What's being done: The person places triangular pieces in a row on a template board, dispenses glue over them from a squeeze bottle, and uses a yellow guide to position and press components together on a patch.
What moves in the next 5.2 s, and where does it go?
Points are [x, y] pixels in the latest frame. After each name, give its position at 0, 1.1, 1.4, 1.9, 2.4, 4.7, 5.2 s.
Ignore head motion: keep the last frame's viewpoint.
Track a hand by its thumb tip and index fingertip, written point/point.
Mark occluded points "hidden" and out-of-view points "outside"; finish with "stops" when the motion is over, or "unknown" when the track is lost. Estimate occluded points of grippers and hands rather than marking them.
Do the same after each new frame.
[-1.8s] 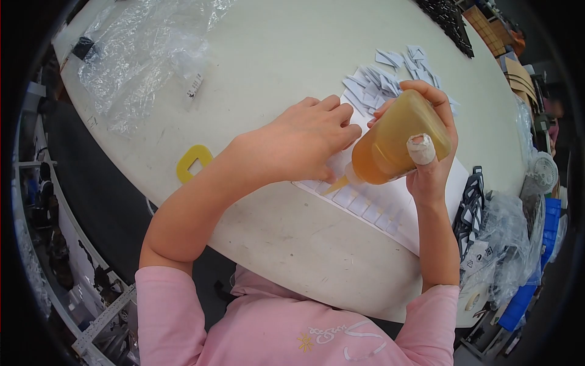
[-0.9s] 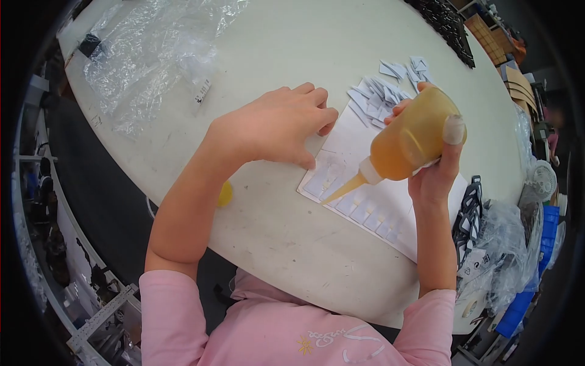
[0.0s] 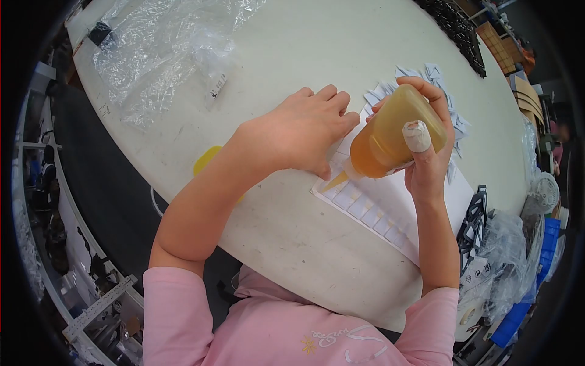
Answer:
amber glue squeeze bottle: [393, 135] [498, 195] [491, 223] [476, 264] hidden hidden [462, 260]
left hand: [321, 165]/[343, 126] [401, 93]/[399, 95] unknown
right hand: [398, 128]/[398, 84] [521, 195]/[503, 170] [512, 258]/[503, 237] [497, 272]/[490, 252] [495, 273]/[487, 253] unknown

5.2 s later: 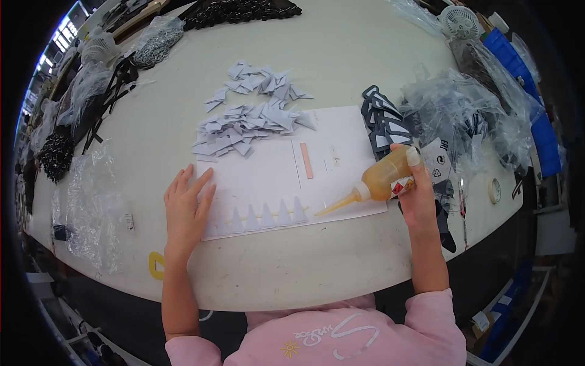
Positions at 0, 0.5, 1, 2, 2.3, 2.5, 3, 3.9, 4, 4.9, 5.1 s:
amber glue squeeze bottle: [388, 175] [388, 176] [363, 170] [355, 172] [355, 172] [362, 170] [355, 172] [356, 174] [355, 174] [357, 180] [391, 169]
left hand: [210, 189]/[208, 172] [202, 190]/[201, 172] [264, 222]/[281, 212] [258, 224]/[284, 218] unknown
right hand: [413, 153]/[394, 147] [415, 152]/[397, 146] [377, 154]/[376, 135] [370, 157]/[369, 141] [370, 155]/[369, 141] [376, 151]/[372, 141] [369, 151]/[366, 143] [366, 153]/[364, 145] [366, 153]/[364, 145] [367, 159]/[362, 150] [403, 140]/[378, 138]

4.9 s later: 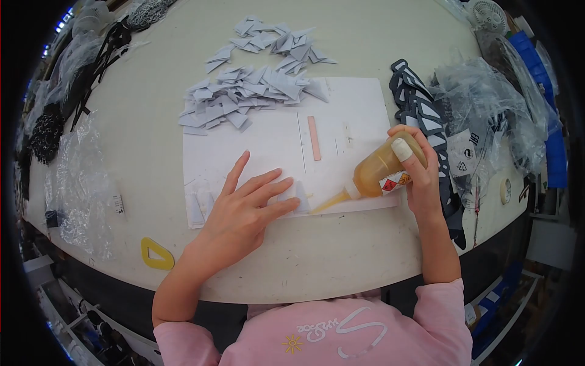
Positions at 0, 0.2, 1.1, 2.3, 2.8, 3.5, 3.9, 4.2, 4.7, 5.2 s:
amber glue squeeze bottle: [384, 167] [424, 161] [388, 175] [383, 180] [381, 186] [377, 195] [411, 166] [374, 168] stops
left hand: [262, 210]/[295, 205] [261, 209]/[291, 205] [261, 209]/[290, 204] [260, 207]/[286, 204] [251, 203]/[282, 182] [250, 202]/[282, 171] [246, 215]/[267, 207] [251, 216]/[271, 212] [242, 215]/[273, 211] [241, 216]/[274, 211]
right hand: [400, 146]/[392, 132] [442, 130]/[413, 121] [400, 170]/[412, 138] [395, 176]/[408, 140] [393, 181]/[406, 144] [389, 190]/[400, 149] [453, 150]/[432, 125] [392, 159]/[394, 130] stops

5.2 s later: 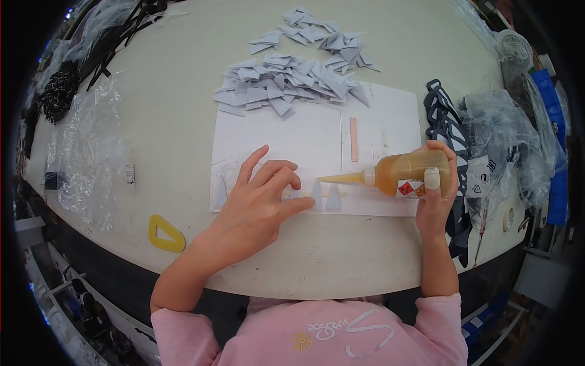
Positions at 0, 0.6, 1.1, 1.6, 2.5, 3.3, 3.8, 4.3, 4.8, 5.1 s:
amber glue squeeze bottle: [408, 175] [406, 178] [406, 184] [407, 188] [413, 188] [402, 192] [401, 197] [396, 204] [403, 180] [391, 174]
left hand: [272, 205]/[309, 205] [270, 206]/[310, 204] [269, 207]/[310, 204] [269, 206]/[310, 205] [277, 201]/[303, 203] [268, 194]/[285, 190] [268, 192]/[285, 186] [268, 191]/[285, 185] [259, 203]/[280, 201] [262, 205]/[282, 204]
right hand: [426, 171]/[430, 143] [424, 175]/[425, 145] [424, 180]/[423, 149] [423, 185]/[421, 151] [436, 186]/[441, 155] [423, 189]/[432, 157] [420, 197]/[429, 162] [422, 199]/[422, 163] [430, 179]/[434, 140] [411, 171]/[416, 138]

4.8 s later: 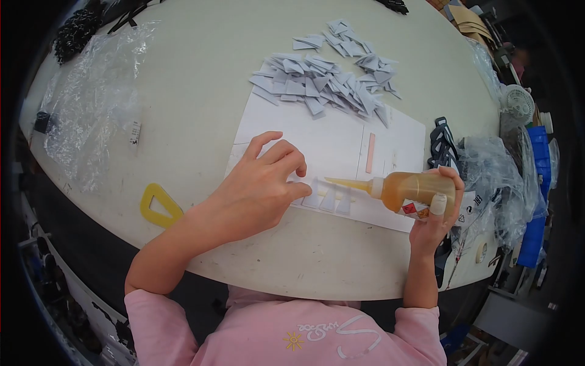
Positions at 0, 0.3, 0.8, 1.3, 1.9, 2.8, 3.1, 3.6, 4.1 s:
amber glue squeeze bottle: [414, 195] [403, 189] [400, 187] [402, 186] [400, 195] [443, 189] [403, 203] [398, 200] [397, 202]
left hand: [280, 193]/[302, 194] [281, 196]/[303, 198] [279, 196]/[304, 198] [278, 194]/[305, 197] [278, 187]/[306, 197] [279, 190]/[305, 195] [264, 170]/[288, 171] [267, 174]/[287, 173] [269, 174]/[287, 172]
right hand: [439, 197]/[443, 168] [423, 189]/[428, 163] [419, 188]/[425, 162] [419, 187]/[425, 161] [419, 193]/[422, 164] [469, 189]/[450, 164] [423, 205]/[435, 181] [418, 202]/[429, 177] [416, 204]/[427, 178]

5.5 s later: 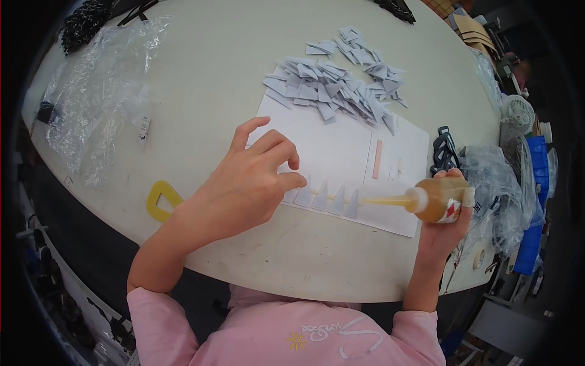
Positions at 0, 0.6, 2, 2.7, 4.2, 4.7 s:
amber glue squeeze bottle: [439, 200] [395, 192] [393, 196] [393, 203] [391, 194] [388, 200]
left hand: [272, 185]/[298, 186] [270, 192]/[297, 198] [270, 195]/[300, 198] [268, 194]/[301, 198] [260, 182]/[281, 184] [259, 178]/[276, 181]
right hand: [467, 194]/[451, 173] [414, 194]/[421, 170] [413, 197]/[417, 172] [412, 203]/[414, 176] [413, 195]/[421, 171] [410, 200]/[416, 174]

